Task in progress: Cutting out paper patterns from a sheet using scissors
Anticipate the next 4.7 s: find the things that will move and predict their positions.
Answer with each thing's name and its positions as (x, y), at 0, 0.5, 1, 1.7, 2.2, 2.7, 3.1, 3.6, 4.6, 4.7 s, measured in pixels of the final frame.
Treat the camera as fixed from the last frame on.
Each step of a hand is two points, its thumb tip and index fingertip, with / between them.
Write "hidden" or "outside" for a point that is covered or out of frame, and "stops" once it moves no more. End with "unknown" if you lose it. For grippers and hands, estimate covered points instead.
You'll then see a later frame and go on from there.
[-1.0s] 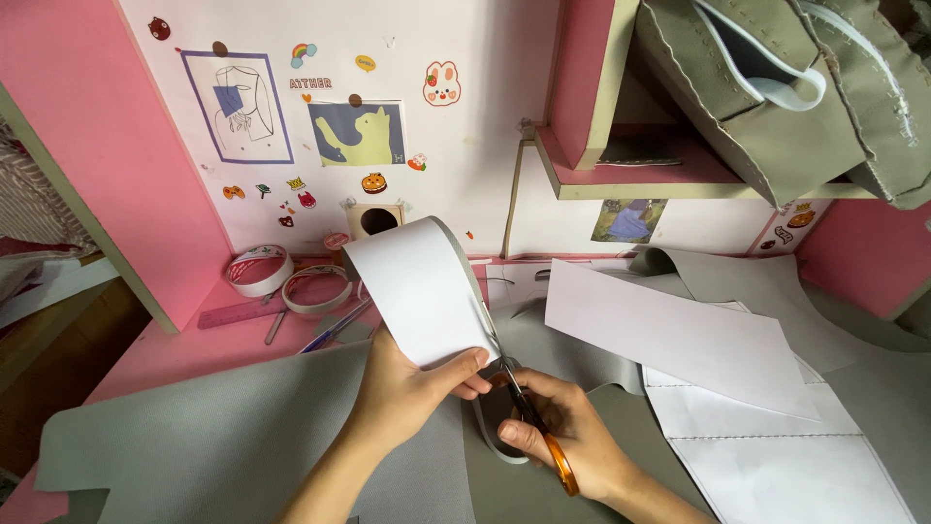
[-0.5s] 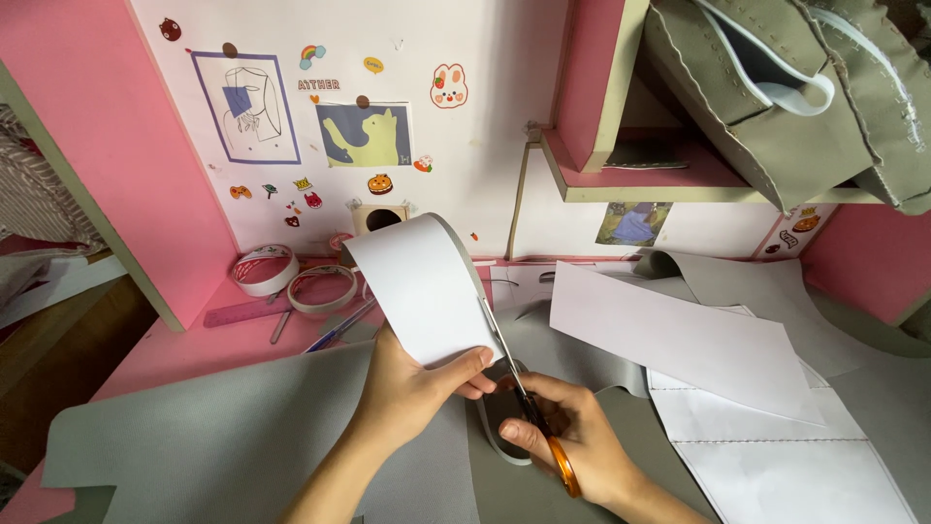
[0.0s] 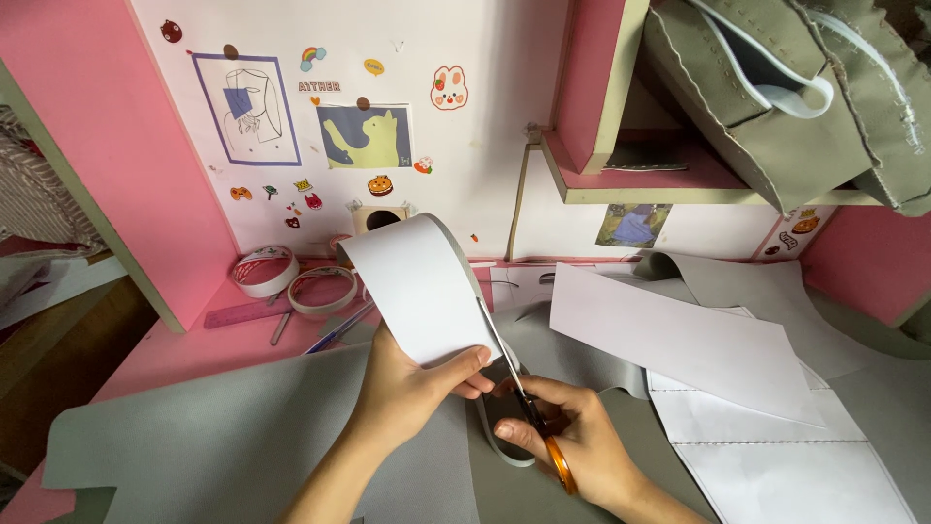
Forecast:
orange and black handled scissors: (525, 400) (525, 400) (534, 389) (560, 359) (525, 400) (531, 413) (527, 408) stops
left hand: (491, 352)/(483, 347) (491, 352)/(483, 342) (493, 352)/(483, 349) (463, 329)/(449, 314) (486, 347)/(474, 345) (492, 370)/(485, 372) (490, 360)/(481, 361) (492, 365)/(481, 371) (490, 361)/(476, 363) (489, 361)/(477, 363)
right hand: (496, 427)/(487, 399) (501, 430)/(489, 394) (519, 410)/(496, 403) (548, 366)/(534, 390) (502, 428)/(511, 424) (538, 464)/(501, 436) (507, 444)/(500, 425) (512, 446)/(499, 428) (489, 437)/(499, 426) (489, 437)/(498, 426)

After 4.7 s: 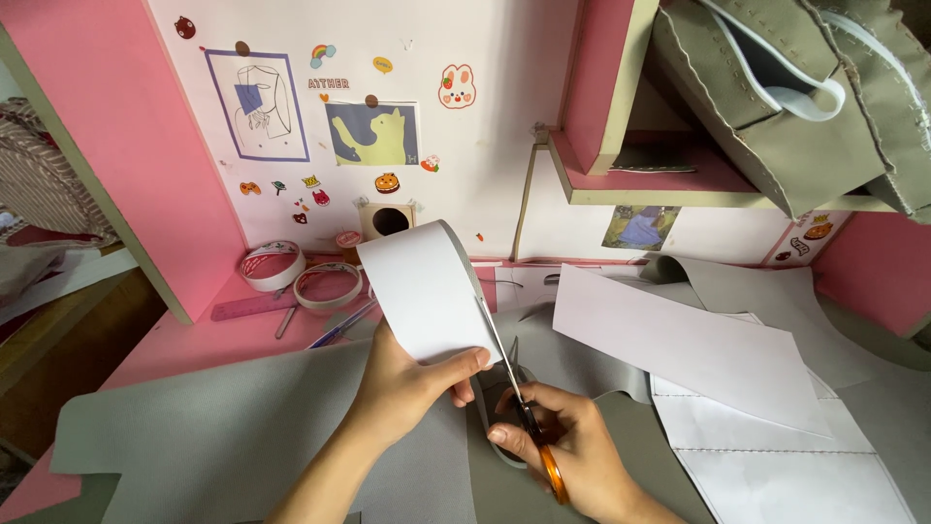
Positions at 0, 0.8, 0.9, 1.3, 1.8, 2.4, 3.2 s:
white paper pattern strip with gray backing: (426, 291) (427, 291) (425, 290) (424, 290) (394, 267) (415, 272) (418, 280)
left hand: (489, 357)/(477, 359) (490, 353)/(477, 356) (489, 354)/(475, 353) (486, 352)/(474, 350) (466, 326)/(449, 283) (475, 345)/(461, 317) (475, 345)/(459, 318)
right hand: (488, 433)/(498, 423) (487, 433)/(493, 421) (485, 432)/(495, 424) (487, 435)/(500, 426) (509, 424)/(500, 417) (496, 422)/(499, 415) (497, 426)/(497, 419)

